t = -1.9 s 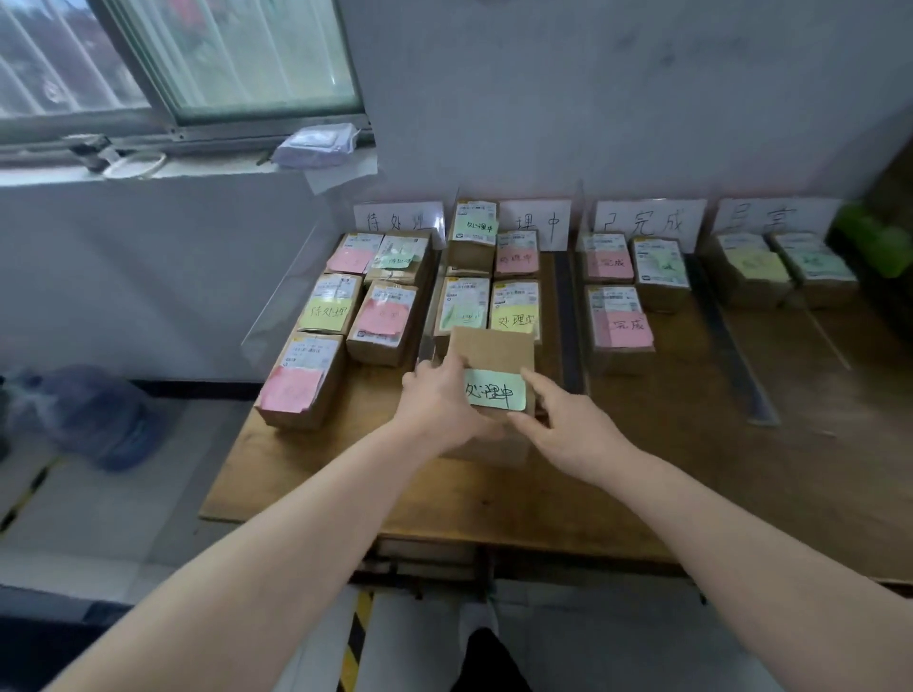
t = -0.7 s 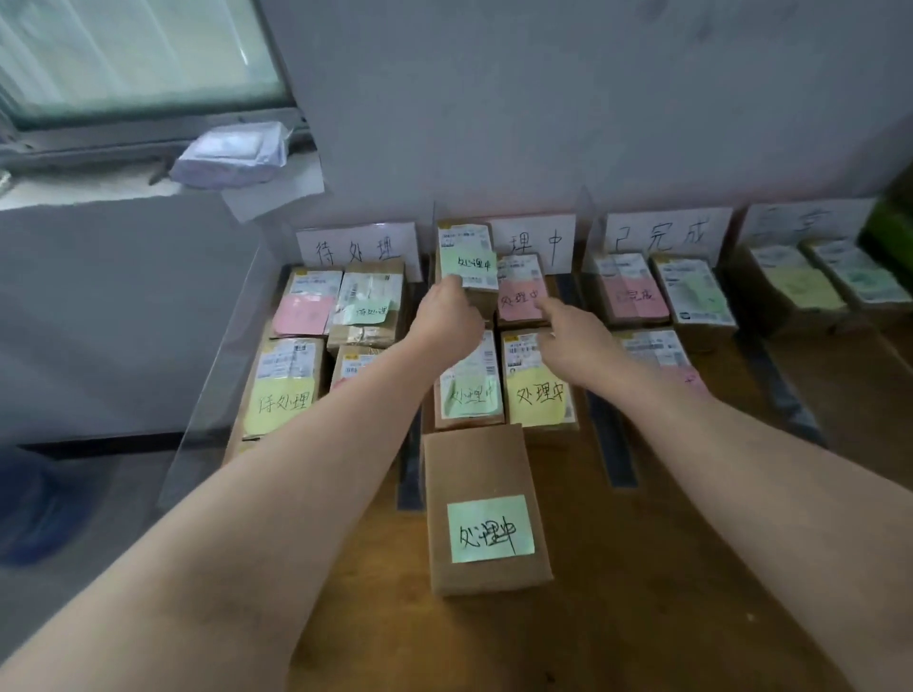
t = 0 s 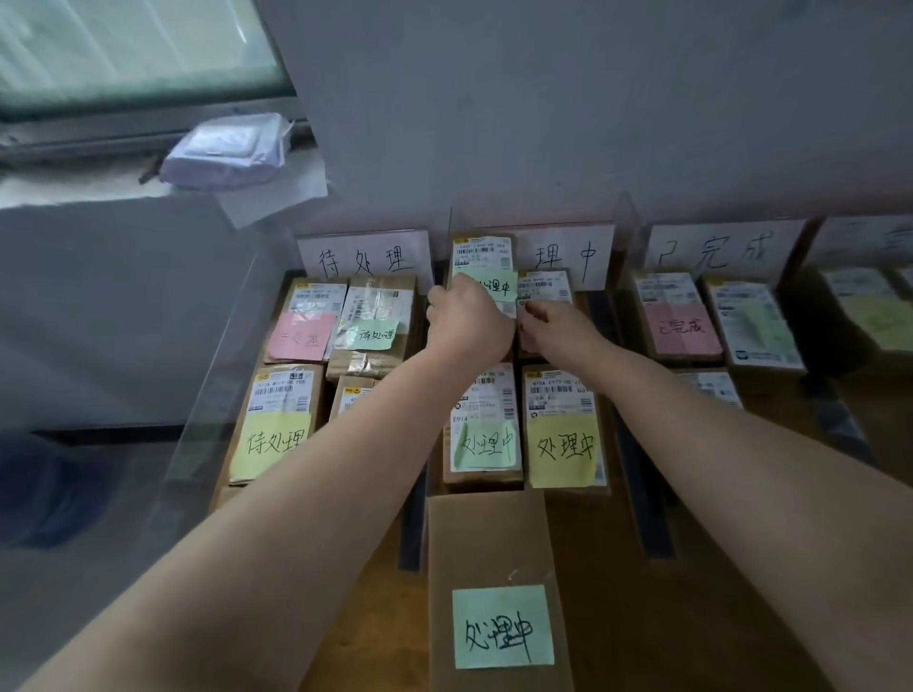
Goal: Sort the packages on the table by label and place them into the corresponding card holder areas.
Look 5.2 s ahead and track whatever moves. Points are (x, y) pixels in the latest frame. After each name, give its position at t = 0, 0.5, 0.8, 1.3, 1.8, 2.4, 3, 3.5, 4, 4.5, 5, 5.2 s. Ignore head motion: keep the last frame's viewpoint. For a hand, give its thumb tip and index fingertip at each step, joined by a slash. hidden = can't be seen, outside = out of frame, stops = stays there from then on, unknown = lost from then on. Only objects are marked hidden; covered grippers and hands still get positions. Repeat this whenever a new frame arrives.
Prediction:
small box with green 处理中 note: (484, 277) (490, 276) (491, 276) (513, 263) (620, 277) (602, 304) (600, 316) stops
left hand: (494, 315)/(464, 290) (490, 326)/(467, 302) (493, 333)/(473, 303) (514, 317)/(499, 288) (574, 340)/(558, 303) (542, 353)/(539, 315) (595, 381)/(591, 343) outside outside outside outside outside
right hand: (516, 307)/(504, 315) (523, 312)/(505, 309) (521, 311)/(503, 309) (544, 277)/(552, 267) (637, 318)/(665, 266) (590, 347)/(619, 329) (655, 418)/(664, 376) outside outside outside outside outside

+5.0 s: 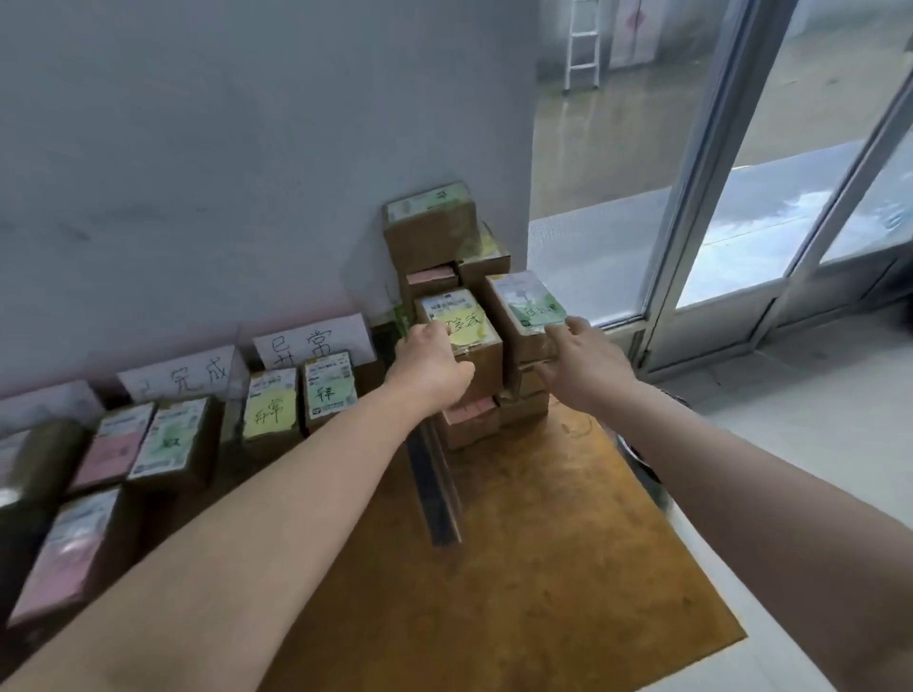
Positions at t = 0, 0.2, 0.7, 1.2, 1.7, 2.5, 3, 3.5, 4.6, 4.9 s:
small box with green 待处理 note: (524, 312) (524, 309) (516, 305) (555, 317) (575, 330) (609, 391) (591, 487) (602, 497) stops
small box with green 已完成 note: (529, 378) (529, 378) (529, 378) (529, 378) (529, 378) (529, 378) (529, 378) (529, 378) (529, 378) (708, 635)
left hand: (466, 360)/(445, 321) (481, 349)/(451, 313) (483, 352)/(425, 321) (507, 343)/(436, 317) (511, 345)/(445, 308) (546, 366)/(519, 333) (569, 477)/(549, 438) (793, 546)/(763, 500) (712, 624)/(694, 604) (679, 617)/(663, 599)
right hand: (539, 359)/(549, 324) (524, 349)/(546, 302) (513, 327)/(542, 294) (572, 346)/(594, 295) (592, 361)/(616, 306) (630, 424)/(650, 375) (626, 566)/(631, 487) (848, 620)/(839, 547) (761, 634)/(759, 608) (708, 644)/(704, 609)

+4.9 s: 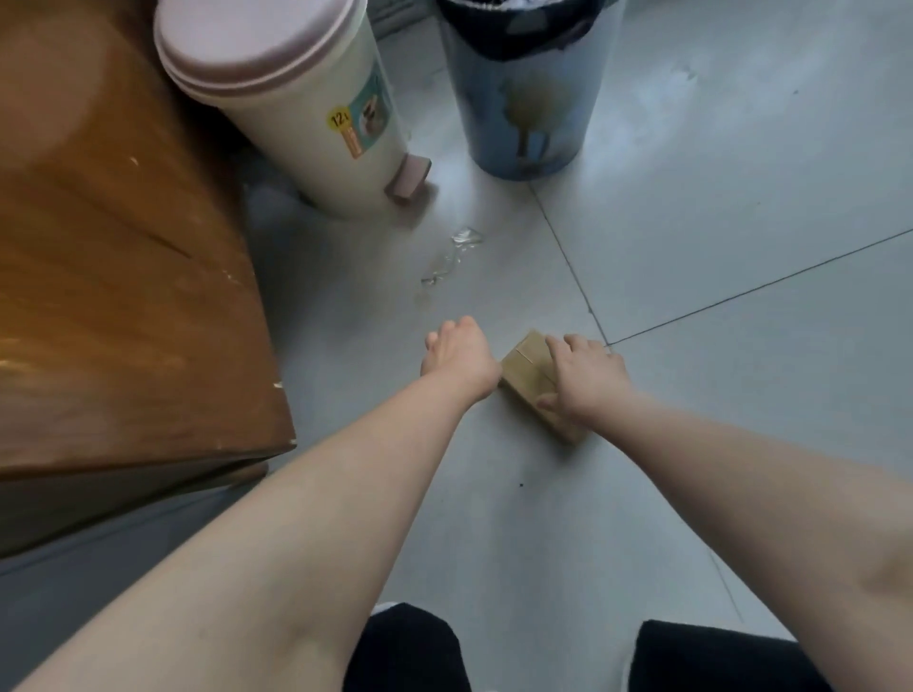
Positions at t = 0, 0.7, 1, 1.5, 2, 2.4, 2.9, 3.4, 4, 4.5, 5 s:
small box with green 已完成 note: (544, 382) (556, 223) hidden hidden hidden hidden hidden hidden hidden hidden hidden
left hand: (479, 355)/(466, 326) (400, 203)/(387, 166) unknown
right hand: (535, 398)/(552, 341) (580, 215)/(534, 209) unknown

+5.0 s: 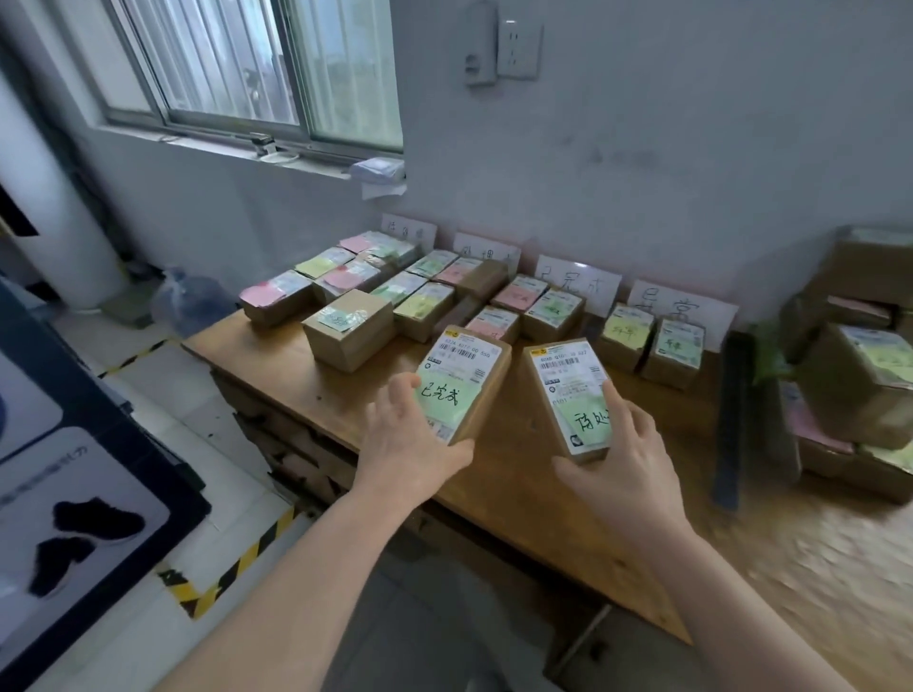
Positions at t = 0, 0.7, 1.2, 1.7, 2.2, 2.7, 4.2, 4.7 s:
small box with green 待处理 note: (571, 397) (556, 320) (596, 333) (603, 335) (555, 314) (446, 277) (298, 306) (302, 303)
small box with green 已完成 note: (459, 385) (463, 315) (521, 355) (523, 348) stops
left hand: (470, 436)/(417, 369) (458, 337)/(434, 293) (532, 383)/(517, 344) (509, 365)/(532, 342) (525, 301)/(530, 320) (435, 274)/(431, 275) (284, 311)/(299, 292) (286, 318)/(310, 292)
right hand: (551, 457)/(612, 375) (540, 337)/(592, 304) (568, 347)/(622, 323) (573, 348)/(627, 320) (531, 334)/(584, 300) (428, 300)/(464, 261) (297, 287)/(303, 271) (303, 293)/(308, 278)

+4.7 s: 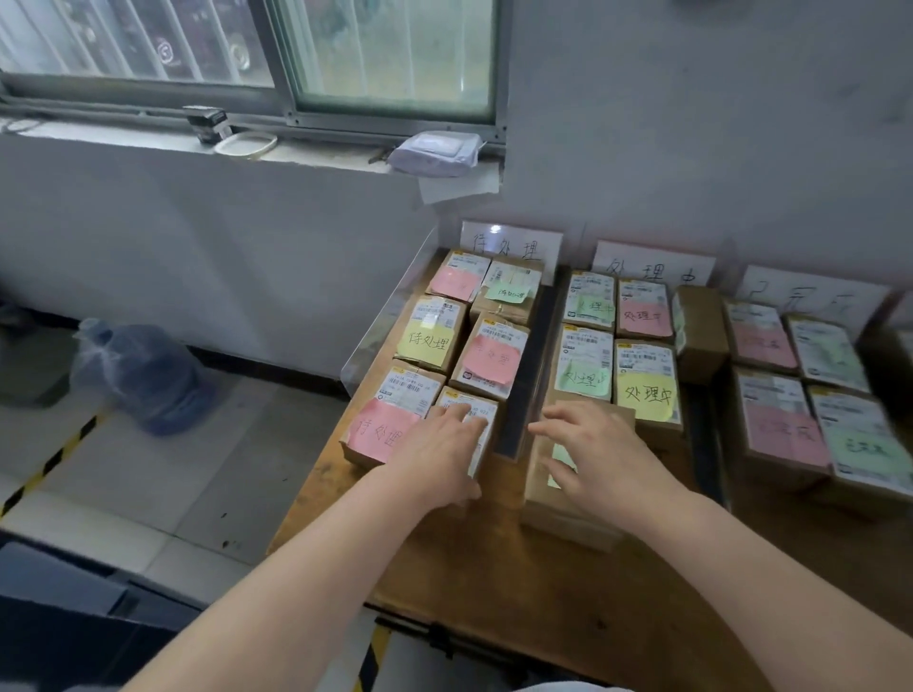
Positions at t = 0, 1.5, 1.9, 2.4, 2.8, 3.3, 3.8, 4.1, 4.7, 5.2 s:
small box with green 待处理 note: (464, 428) hidden hidden hidden hidden hidden hidden hidden hidden (423, 433)
left hand: (480, 483)/(489, 416) outside outside outside outside outside outside outside outside outside
right hand: (537, 452)/(520, 412) outside outside outside outside outside outside outside outside outside

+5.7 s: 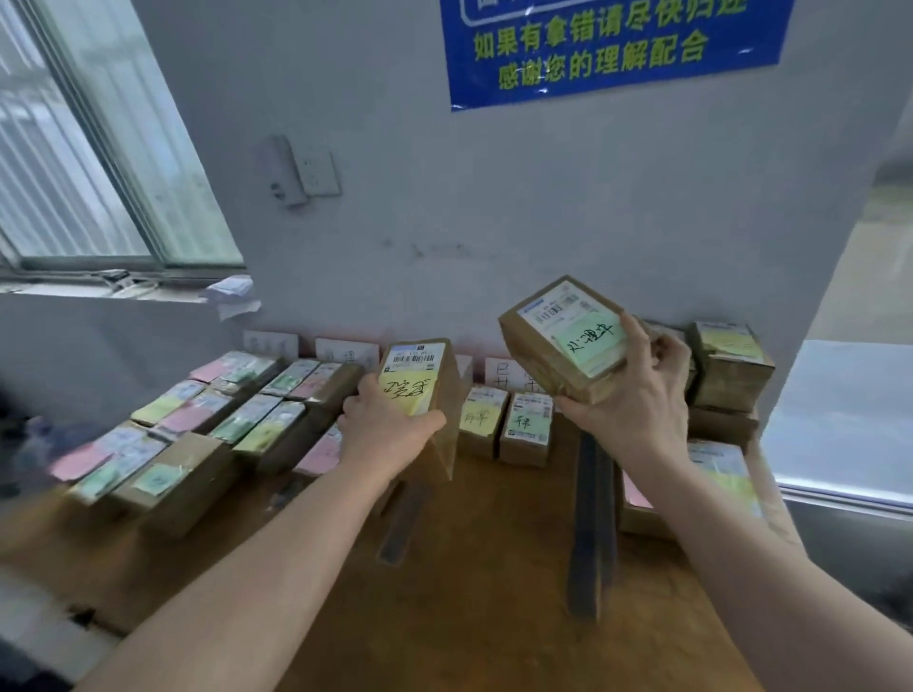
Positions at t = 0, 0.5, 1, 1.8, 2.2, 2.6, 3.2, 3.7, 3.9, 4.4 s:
tall box with yellow 已完成 note: (419, 401) (335, 457) (238, 477) (267, 506) (254, 509) (245, 498) stops
wide box with shipping label and green 处理中 note: (569, 338) (486, 427) (420, 439) (385, 429) (367, 454) (361, 474) (390, 445) (248, 392) (205, 426) (222, 482)
left hand: (441, 416)/(376, 372) (354, 494)/(301, 415) (255, 497)/(201, 446) (283, 527)/(247, 475) (271, 552)/(276, 468) (306, 468)/(326, 473) (322, 452)/(349, 436) (190, 405)/(186, 396) (149, 434)/(148, 420) (159, 496)/(176, 474)
right hand: (559, 397)/(629, 311) (445, 494)/(525, 410) (378, 498)/(444, 418) (354, 480)/(408, 400) (323, 506)/(382, 428) (288, 534)/(363, 469) (332, 496)/(376, 466) (205, 437)/(243, 387) (159, 472)/(199, 423) (172, 519)/(209, 476)

